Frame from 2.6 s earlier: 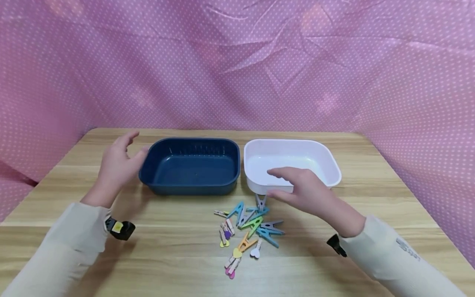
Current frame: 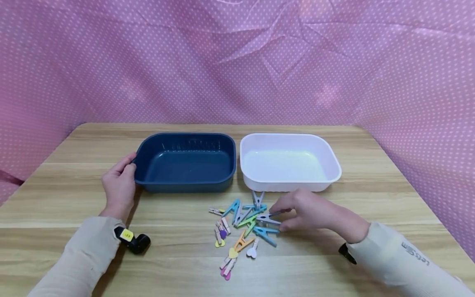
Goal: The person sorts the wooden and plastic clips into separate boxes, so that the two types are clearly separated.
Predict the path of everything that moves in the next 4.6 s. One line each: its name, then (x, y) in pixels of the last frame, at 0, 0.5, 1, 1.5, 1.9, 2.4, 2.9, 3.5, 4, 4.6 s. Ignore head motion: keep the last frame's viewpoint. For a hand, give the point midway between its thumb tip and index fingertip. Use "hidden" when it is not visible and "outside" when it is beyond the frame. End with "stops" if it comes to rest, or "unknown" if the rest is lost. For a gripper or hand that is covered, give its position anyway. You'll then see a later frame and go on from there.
grey plastic clothespin: (268, 219) (254, 210) (242, 198) (227, 181) (221, 167) (211, 157) (209, 180) stops
right hand: (270, 221) (257, 214) (244, 200) (230, 184) (224, 169) (212, 159) (208, 156) (219, 159) (229, 170) (240, 194)

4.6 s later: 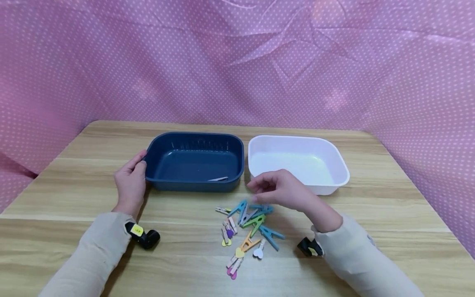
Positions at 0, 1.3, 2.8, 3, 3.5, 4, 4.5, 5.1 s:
blue plastic clothespin: (271, 236) (271, 236) (269, 236) (270, 235) (268, 231) (267, 223) (263, 216) (256, 194)
right hand: (247, 193) (274, 231) (271, 228) (272, 228) (271, 224) (271, 217) (267, 211) (263, 189)

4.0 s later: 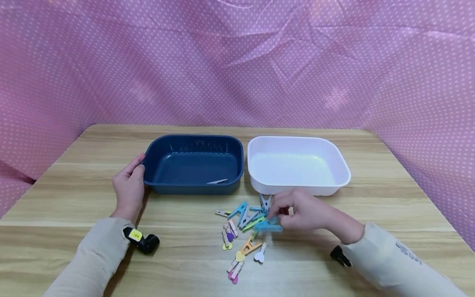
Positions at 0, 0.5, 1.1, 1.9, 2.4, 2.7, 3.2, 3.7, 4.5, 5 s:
blue plastic clothespin: (267, 226) (263, 219) (256, 196) (240, 174) (232, 168) (228, 161) (215, 167) stops
right hand: (272, 220) (268, 213) (263, 191) (248, 173) (239, 166) (235, 161) (228, 155) (235, 156) (246, 173) (253, 185)

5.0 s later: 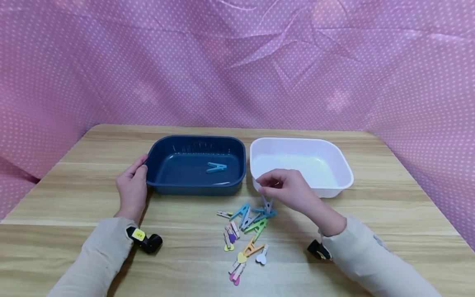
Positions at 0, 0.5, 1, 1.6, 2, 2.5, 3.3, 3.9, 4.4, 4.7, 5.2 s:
grey plastic clothespin: (267, 203) (267, 203) (267, 203) (267, 202) (267, 201) (265, 202) (266, 204) (260, 197) (254, 189) (251, 184) (243, 173)
right hand: (255, 186) (262, 198) (266, 204) (261, 209) (263, 208) (265, 206) (264, 206) (260, 199) (255, 195) (251, 191) (243, 181)

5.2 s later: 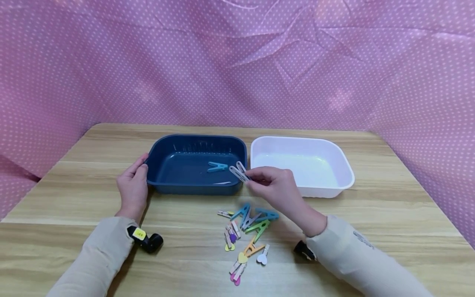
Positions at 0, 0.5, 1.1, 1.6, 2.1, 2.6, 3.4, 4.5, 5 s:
grey plastic clothespin: (240, 172) (231, 164) (218, 176) stops
right hand: (242, 179) (232, 170) (225, 162) (237, 161) (245, 165) (253, 173) (260, 191) (262, 212) (262, 216)

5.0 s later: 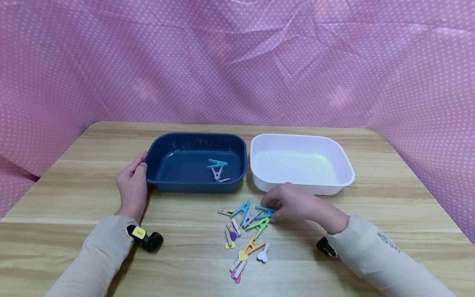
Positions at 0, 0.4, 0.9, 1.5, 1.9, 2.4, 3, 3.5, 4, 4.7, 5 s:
blue plastic clothespin: (264, 211) (264, 211) (266, 208) (262, 207) (257, 206) (252, 197) (246, 185) (240, 176) (231, 168) (223, 169) (225, 177)
right hand: (262, 214) (262, 214) (261, 210) (257, 208) (253, 207) (250, 200) (247, 189) (241, 181) (232, 173) (224, 159) (226, 162)

